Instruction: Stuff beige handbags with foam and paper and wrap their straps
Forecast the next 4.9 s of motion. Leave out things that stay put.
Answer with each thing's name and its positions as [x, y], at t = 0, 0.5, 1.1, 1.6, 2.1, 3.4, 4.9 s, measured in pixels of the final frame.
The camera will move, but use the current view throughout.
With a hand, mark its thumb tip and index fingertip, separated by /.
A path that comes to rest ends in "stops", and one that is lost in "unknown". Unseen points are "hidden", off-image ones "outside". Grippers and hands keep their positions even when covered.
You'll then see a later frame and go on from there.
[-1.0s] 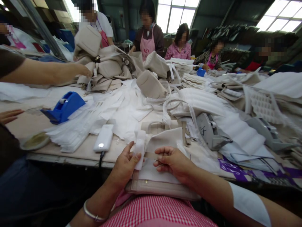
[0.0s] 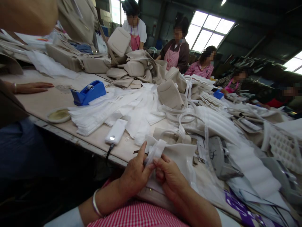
beige handbag with white foam sheet: [170, 177] [171, 175] [171, 173] [168, 175] [171, 182] [170, 182] [168, 183]
beige strap in white sleeve: [155, 154] [159, 155] [159, 155] [157, 155] [152, 161] stops
strip of clear tape: [137, 152] [149, 151] [149, 156] hidden hidden hidden hidden
left hand: [152, 163]/[145, 143] [151, 166]/[136, 141] [156, 165]/[152, 155] [156, 162]/[154, 165] [158, 164]/[156, 165] [160, 167]/[161, 169] [158, 164]/[156, 170]
right hand: [155, 159]/[154, 154] [158, 158]/[159, 158] [158, 158]/[159, 160] [164, 174]/[163, 157] [159, 163]/[157, 167] [157, 163]/[158, 163] [155, 168]/[154, 164]

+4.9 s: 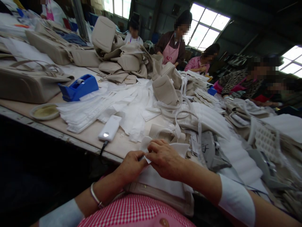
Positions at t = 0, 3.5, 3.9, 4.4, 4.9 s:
beige handbag with white foam sheet: [161, 177] hidden [169, 174] [165, 176] [166, 174]
beige strap in white sleeve: [145, 155] hidden [158, 153] [156, 153] [156, 154]
right hand: [149, 163]/[148, 160] [229, 167]/[224, 168] [158, 162]/[157, 169] [154, 159]/[156, 167] [156, 163]/[154, 165]

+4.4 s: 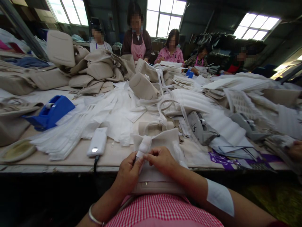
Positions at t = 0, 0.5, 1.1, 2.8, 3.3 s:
beige handbag with white foam sheet: [158, 167] [160, 165] [162, 163] [153, 162] [158, 161]
beige strap in white sleeve: [143, 150] [143, 151] [144, 150] [126, 145] [128, 145]
beige strap in white sleeve: [178, 153] [178, 153] [178, 153] [156, 161] [167, 154]
left hand: [142, 158]/[146, 156] [142, 156]/[145, 154] [143, 157]/[145, 156] [129, 150]/[120, 143] [173, 151]/[172, 157]
right hand: [144, 156]/[148, 162] [147, 159]/[146, 162] [146, 158]/[145, 161] [165, 173]/[167, 176] [171, 173]/[174, 174]

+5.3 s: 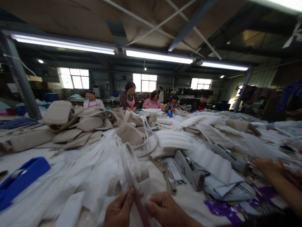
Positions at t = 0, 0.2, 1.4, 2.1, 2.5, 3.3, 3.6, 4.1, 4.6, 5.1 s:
beige strap in white sleeve: [132, 180] [138, 183] [135, 181] [138, 191] [136, 192] [135, 209] [136, 201] [144, 182] [125, 182] [132, 178]
right hand: [146, 203]/[153, 217] [146, 201]/[156, 214] [141, 188]/[141, 206] [141, 200]/[143, 223] [144, 217]/outside outside outside [162, 225]/outside [148, 202]/[147, 205] [146, 203]/[145, 213]

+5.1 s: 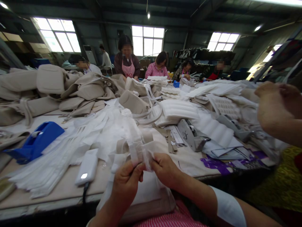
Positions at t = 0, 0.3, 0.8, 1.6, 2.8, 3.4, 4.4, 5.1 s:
beige strap in white sleeve: [135, 142] [142, 141] [141, 141] [134, 139] [142, 144] [144, 148] [143, 155] [143, 160]
left hand: [142, 166]/[145, 172] [146, 164]/[145, 161] [144, 164]/[146, 165] [145, 165]/[145, 165] [148, 177]/[151, 176] [147, 172]/[149, 174] [147, 178]/[148, 177] [147, 178]/[148, 175]
right hand: [150, 161]/[149, 168] [150, 163]/[150, 164] [153, 162]/[148, 156] [147, 171]/[146, 174] [148, 166]/[153, 170] [147, 172]/[148, 176] [145, 170]/[149, 173] [144, 167]/[149, 171]

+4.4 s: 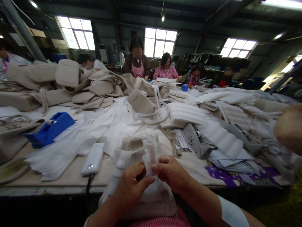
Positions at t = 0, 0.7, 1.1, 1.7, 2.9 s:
beige strap in white sleeve: [151, 153] [149, 158] [146, 158] [145, 157] [148, 162]
left hand: [153, 176]/[154, 176] [153, 176]/[154, 174] [149, 163]/[148, 167] [146, 160]/[150, 165] [150, 168]/[151, 175]
right hand: [151, 168]/[155, 172] [151, 165]/[155, 170] [151, 171]/[156, 175] [146, 164]/[149, 170] [162, 181]/[172, 183]

